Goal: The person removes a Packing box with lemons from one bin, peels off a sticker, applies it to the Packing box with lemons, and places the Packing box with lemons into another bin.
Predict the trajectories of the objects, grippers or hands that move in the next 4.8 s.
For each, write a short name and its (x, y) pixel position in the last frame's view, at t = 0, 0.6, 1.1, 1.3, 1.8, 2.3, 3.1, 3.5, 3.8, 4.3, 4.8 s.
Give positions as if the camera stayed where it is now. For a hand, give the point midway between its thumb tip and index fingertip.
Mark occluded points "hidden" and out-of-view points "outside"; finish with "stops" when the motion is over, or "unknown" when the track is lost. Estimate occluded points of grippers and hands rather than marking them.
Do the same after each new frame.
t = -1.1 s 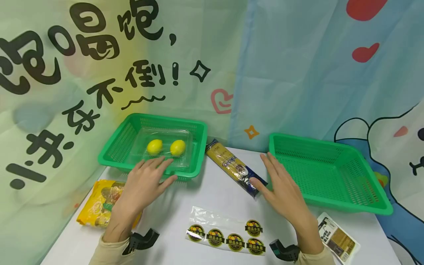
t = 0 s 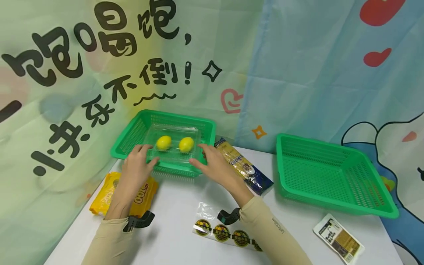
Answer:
clear plastic box with two lemons: (172, 144) (173, 144) (172, 143) (172, 143) (171, 140) (170, 132) (199, 133) (212, 136) (222, 141) (233, 149) (240, 155)
left hand: (162, 151) (162, 144) (164, 144) (165, 145) (161, 144) (161, 138) (184, 143) (193, 151) (201, 156) (211, 165) (216, 171)
right hand: (199, 151) (195, 148) (191, 148) (191, 148) (193, 147) (195, 140) (229, 146) (242, 152) (253, 158) (266, 169) (273, 176)

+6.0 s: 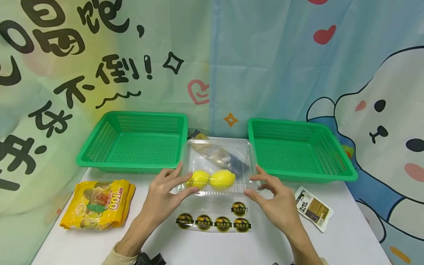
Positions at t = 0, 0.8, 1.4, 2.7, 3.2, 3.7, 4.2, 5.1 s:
clear plastic box with two lemons: (219, 167) (217, 178) (217, 178) (213, 182) stops
clear sheet of round stickers: (214, 216) (214, 216) (214, 216) (214, 216) (214, 216) (214, 216) (217, 219) (218, 226)
round black and gold sticker: (239, 209) (239, 209) (239, 209) (239, 209) (239, 209) (239, 209) (239, 209) (241, 218)
left hand: (201, 182) (200, 191) (201, 191) (195, 196) (196, 193) (199, 208) (220, 231) (218, 236)
right hand: (252, 184) (248, 194) (247, 194) (241, 198) (241, 197) (256, 196) (249, 204) (250, 210)

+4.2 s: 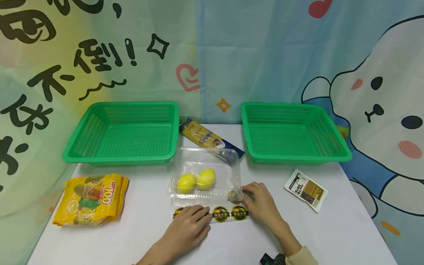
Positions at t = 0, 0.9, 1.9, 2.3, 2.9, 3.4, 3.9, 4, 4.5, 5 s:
clear sheet of round stickers: (213, 208) (215, 214) (210, 227) (209, 226) (209, 218) (211, 220) stops
round black and gold sticker: (235, 197) (236, 206) (238, 217) (236, 216) (241, 211) (235, 195) (214, 173) (212, 171) (207, 169) (206, 168)
left hand: (217, 218) (215, 224) (233, 215) (232, 212) (230, 208) (234, 209) (214, 183) (209, 174) (206, 166) (205, 167)
right hand: (244, 190) (246, 197) (244, 209) (244, 210) (250, 206) (246, 189) (224, 166) (222, 164) (215, 161) (214, 161)

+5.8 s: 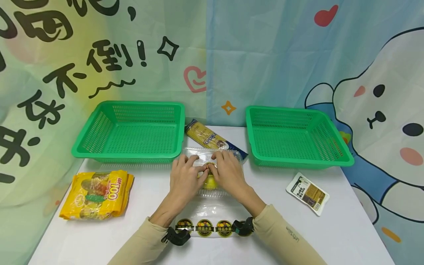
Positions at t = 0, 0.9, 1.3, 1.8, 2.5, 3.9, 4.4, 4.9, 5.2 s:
clear plastic box with two lemons: (210, 174) (210, 174) (211, 174) (213, 174) (216, 169) (247, 125) (268, 120) (287, 118) (294, 118)
round black and gold sticker: (209, 168) (209, 168) (210, 168) (210, 168) (214, 163) (243, 119) (265, 113) (284, 111) (291, 113)
left hand: (212, 167) (199, 178) (202, 180) (201, 181) (203, 178) (232, 135) (254, 128) (274, 123) (282, 124)
right hand: (217, 161) (274, 157) (284, 158) (284, 158) stops

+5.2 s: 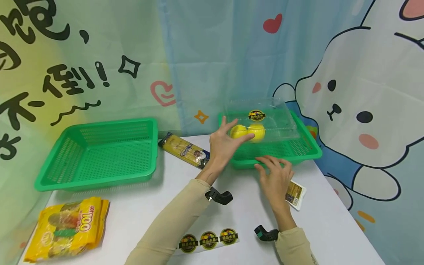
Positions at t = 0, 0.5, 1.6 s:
clear plastic box with two lemons: (259, 121) (262, 126) (259, 134)
round black and gold sticker: (256, 116) (259, 120) (258, 130)
left hand: (250, 127) (254, 129) (256, 136)

